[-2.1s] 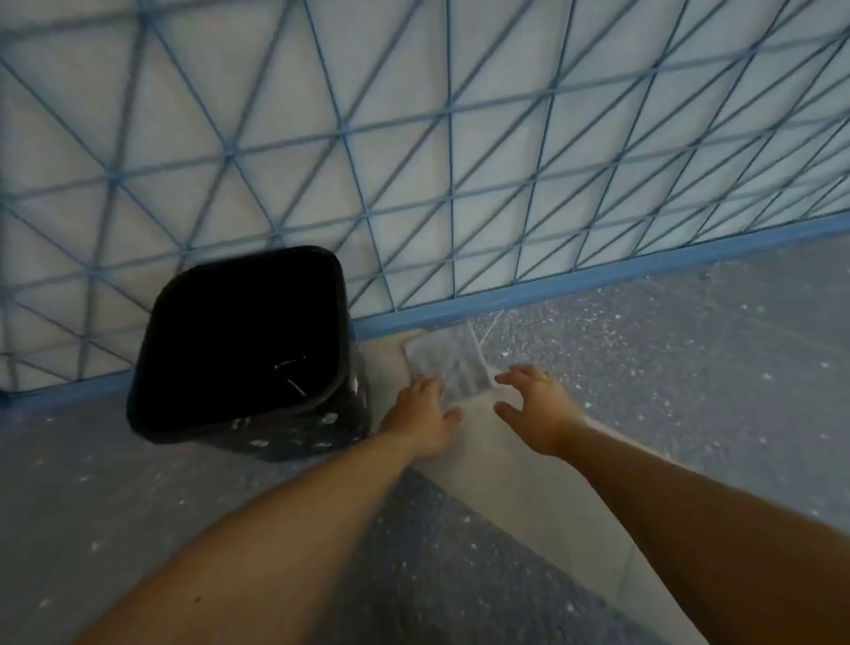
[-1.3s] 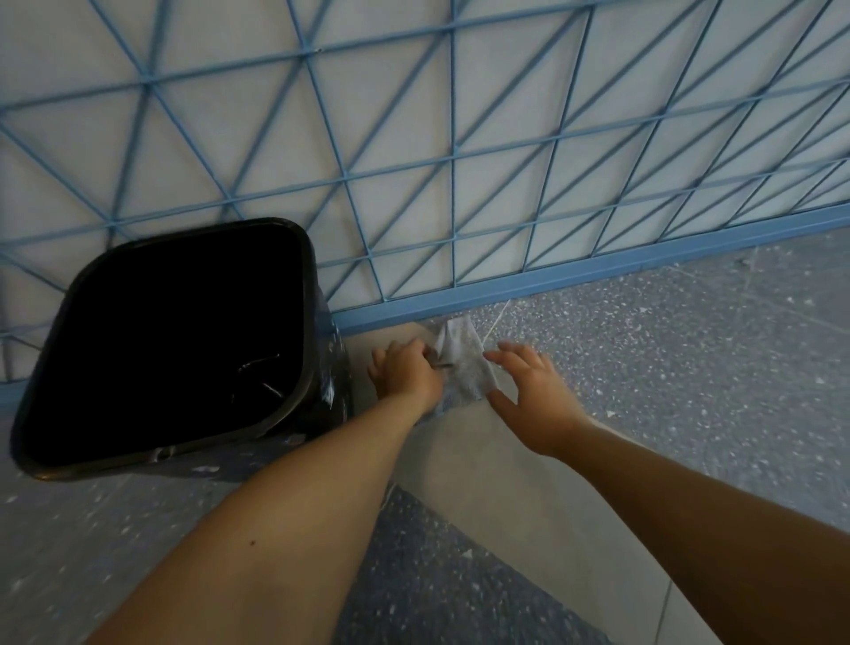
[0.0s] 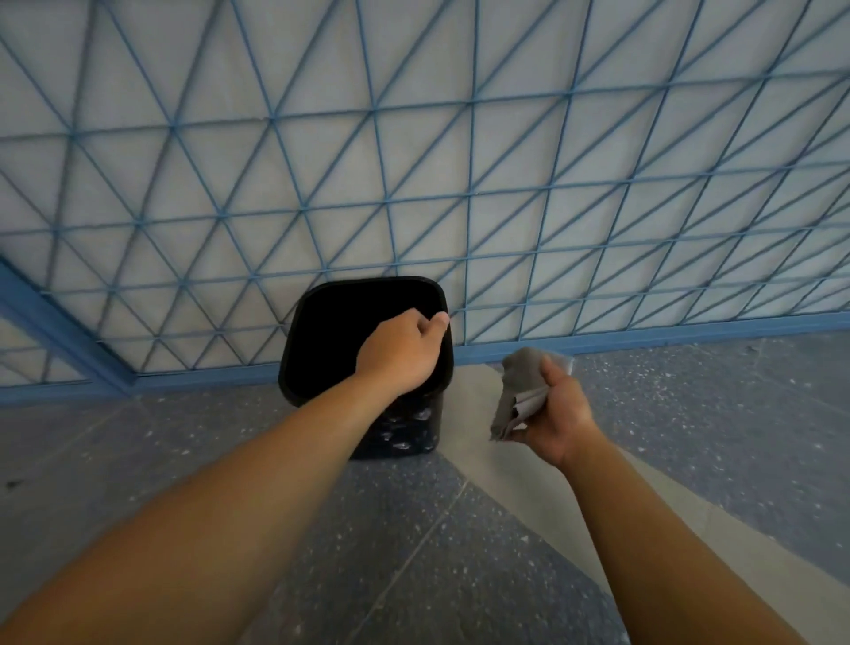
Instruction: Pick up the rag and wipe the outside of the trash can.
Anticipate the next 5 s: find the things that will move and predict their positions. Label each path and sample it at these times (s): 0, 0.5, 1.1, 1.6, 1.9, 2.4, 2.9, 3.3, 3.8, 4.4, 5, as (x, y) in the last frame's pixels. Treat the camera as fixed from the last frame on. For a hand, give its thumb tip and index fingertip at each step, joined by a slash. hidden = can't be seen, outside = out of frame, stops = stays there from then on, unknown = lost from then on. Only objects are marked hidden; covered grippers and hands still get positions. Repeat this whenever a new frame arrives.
black trash can: (352, 356) (364, 356) (368, 356) (367, 354) (368, 354) (370, 353) (374, 352) (374, 353) (376, 355) (355, 344) (364, 356)
gray rag: (523, 390) (494, 419) (456, 350) (455, 368) (454, 370) (451, 365) (457, 339) (458, 349) (458, 368) (450, 373) (442, 340)
left hand: (445, 312)/(434, 339) (451, 387)/(413, 414) (454, 395)/(427, 409) (458, 389)/(429, 407) (458, 386)/(431, 408) (457, 383)/(430, 408) (458, 386)/(431, 410) (457, 387)/(430, 411) (458, 392)/(430, 415) (399, 364)/(431, 356) (443, 394)/(411, 419)
right hand: (537, 357)/(508, 369) (509, 399)/(481, 394) (449, 354)/(423, 348) (450, 379)/(422, 372) (449, 380)/(421, 375) (450, 370)/(422, 368) (447, 344)/(418, 347) (449, 361)/(417, 360) (447, 379)/(420, 368) (451, 369)/(420, 375) (437, 341)/(406, 342)

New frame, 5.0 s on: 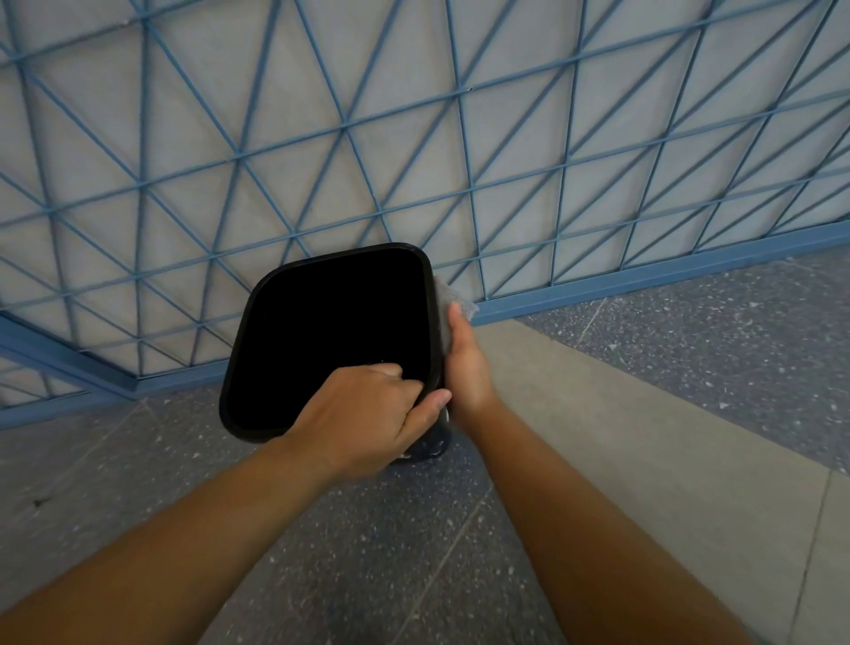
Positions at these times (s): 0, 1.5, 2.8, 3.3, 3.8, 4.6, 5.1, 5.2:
gray rag: (449, 305) (471, 334) (466, 338) (465, 331) (463, 339) (462, 310) (463, 308) (462, 324)
right hand: (442, 307)/(406, 312) (451, 335)/(427, 322) (455, 347)/(426, 330) (448, 340)/(423, 327) (450, 346)/(416, 340) (450, 312)/(413, 310) (449, 319)/(412, 315) (454, 338)/(416, 331)

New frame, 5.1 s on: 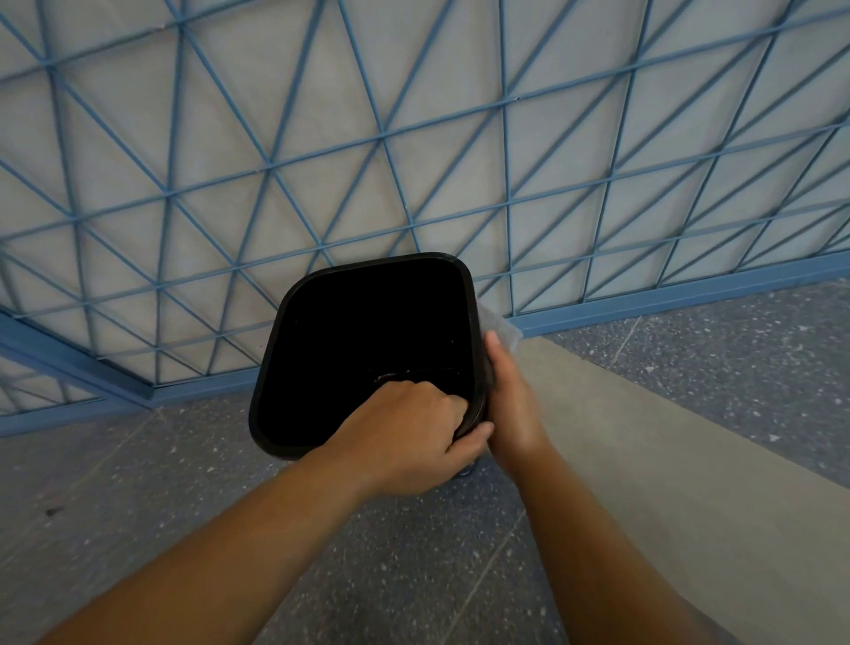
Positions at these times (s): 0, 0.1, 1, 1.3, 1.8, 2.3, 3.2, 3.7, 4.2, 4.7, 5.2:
gray rag: (498, 328) (497, 346) (493, 323) (492, 335) (490, 328) (485, 310) (491, 336) (494, 342) (495, 376) (493, 389) (492, 419)
right hand: (483, 340)/(444, 334) (488, 360)/(448, 351) (473, 321)/(443, 320) (474, 337)/(444, 332) (472, 333)/(448, 319) (475, 317)/(441, 320) (473, 333)/(445, 330) (478, 344)/(457, 322) (475, 383)/(444, 365) (473, 391)/(446, 374) (478, 425)/(468, 395)

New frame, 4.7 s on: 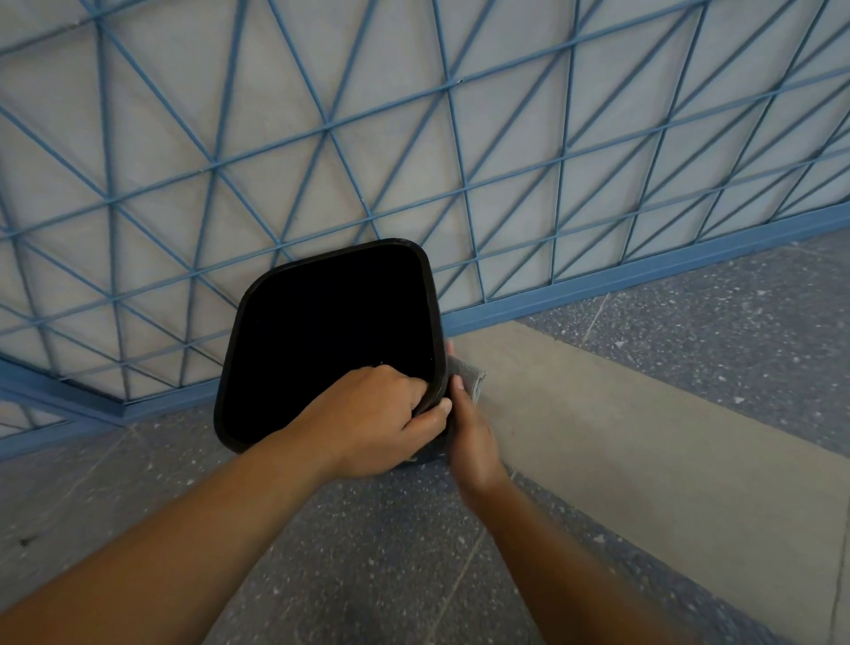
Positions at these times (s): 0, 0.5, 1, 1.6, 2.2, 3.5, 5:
black trash can: (335, 346) (337, 347) (352, 341) (356, 343) (349, 346) (355, 372) (339, 365)
gray rag: (465, 376) (466, 406) (467, 406) (472, 412) (469, 412) (497, 384) (455, 349)
left hand: (455, 397)/(421, 432) (452, 398)/(415, 430) (455, 397)/(401, 426) (454, 400)/(394, 428) (450, 405)/(395, 434) (441, 442)/(407, 471) (440, 429)/(408, 462)
right hand: (444, 380)/(418, 366) (451, 413)/(441, 385) (451, 411)/(439, 394) (460, 412)/(449, 400) (454, 410)/(439, 401) (488, 386)/(479, 366) (453, 350)/(436, 353)

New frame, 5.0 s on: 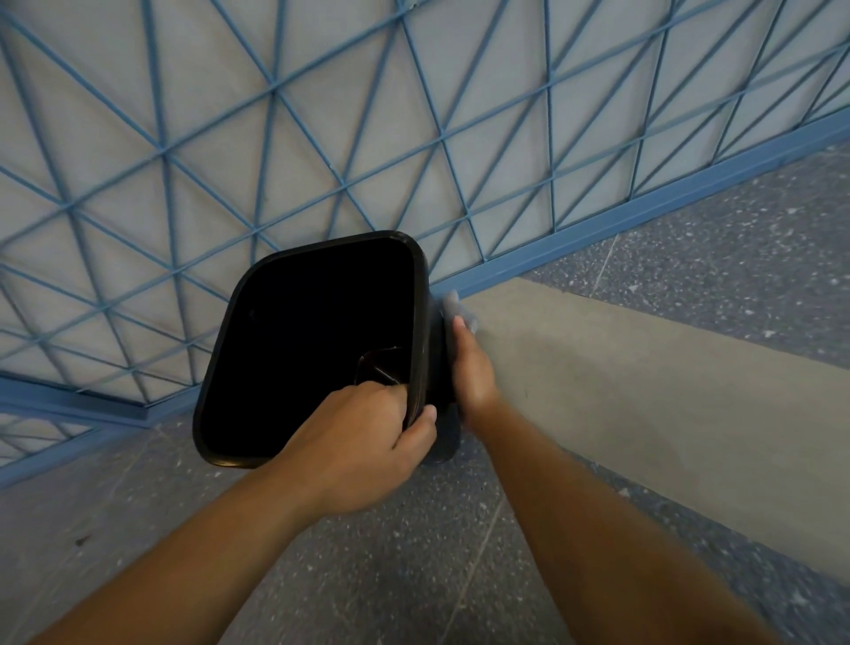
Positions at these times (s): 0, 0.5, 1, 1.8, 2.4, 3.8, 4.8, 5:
black trash can: (325, 350) (323, 350) (324, 350) (326, 350) (319, 349) (311, 359) stops
gray rag: (456, 315) (462, 334) (464, 337) (459, 322) (453, 340) (448, 327) (449, 316) (464, 355)
left hand: (439, 403)/(410, 441) (438, 405)/(409, 440) (437, 405)/(408, 439) (438, 406)/(409, 440) (436, 409)/(407, 441) (429, 427)/(402, 448) (426, 426)/(396, 440) (426, 425)/(390, 438)
right hand: (452, 317)/(436, 321) (444, 336)/(424, 348) (445, 341)/(432, 347) (449, 314)/(433, 329) (434, 347)/(422, 351) (443, 336)/(431, 316) (439, 327)/(420, 328) (451, 358)/(438, 372)

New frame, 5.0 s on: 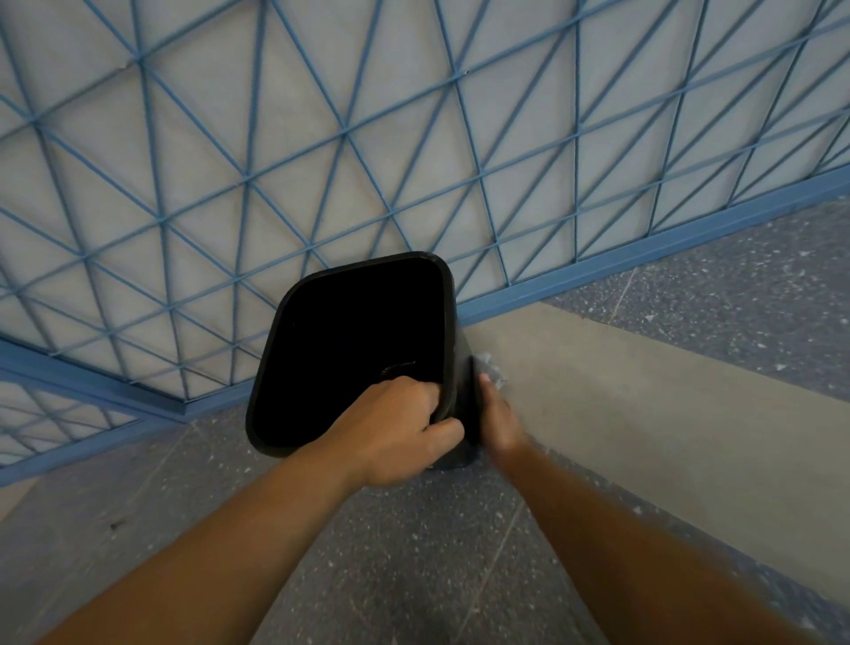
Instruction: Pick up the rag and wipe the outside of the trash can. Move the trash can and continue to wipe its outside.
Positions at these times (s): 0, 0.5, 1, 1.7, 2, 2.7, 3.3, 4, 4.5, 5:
black trash can: (361, 356) (358, 359) (358, 364) (350, 387) (333, 378) (362, 393) (345, 384) (344, 375) stops
gray rag: (487, 371) (471, 312) (499, 378) (530, 382) (516, 380) (528, 376) (476, 391) (462, 367) (464, 355) (460, 346)
left hand: (458, 425)/(424, 435) (457, 429)/(422, 435) (456, 423)/(426, 440) (313, 482)/(319, 457) (413, 429)/(389, 408) (400, 456)/(366, 459) (446, 444)/(400, 444) (440, 449)/(425, 439) (452, 412)/(411, 443) (451, 423)/(402, 452)
right hand: (475, 373)/(462, 386) (461, 323)/(447, 306) (507, 368)/(497, 372) (544, 361)/(515, 346) (529, 356)/(500, 342) (543, 357)/(508, 337) (479, 398)/(453, 383) (441, 387)/(412, 376) (452, 371)/(421, 363) (455, 357)/(427, 344)

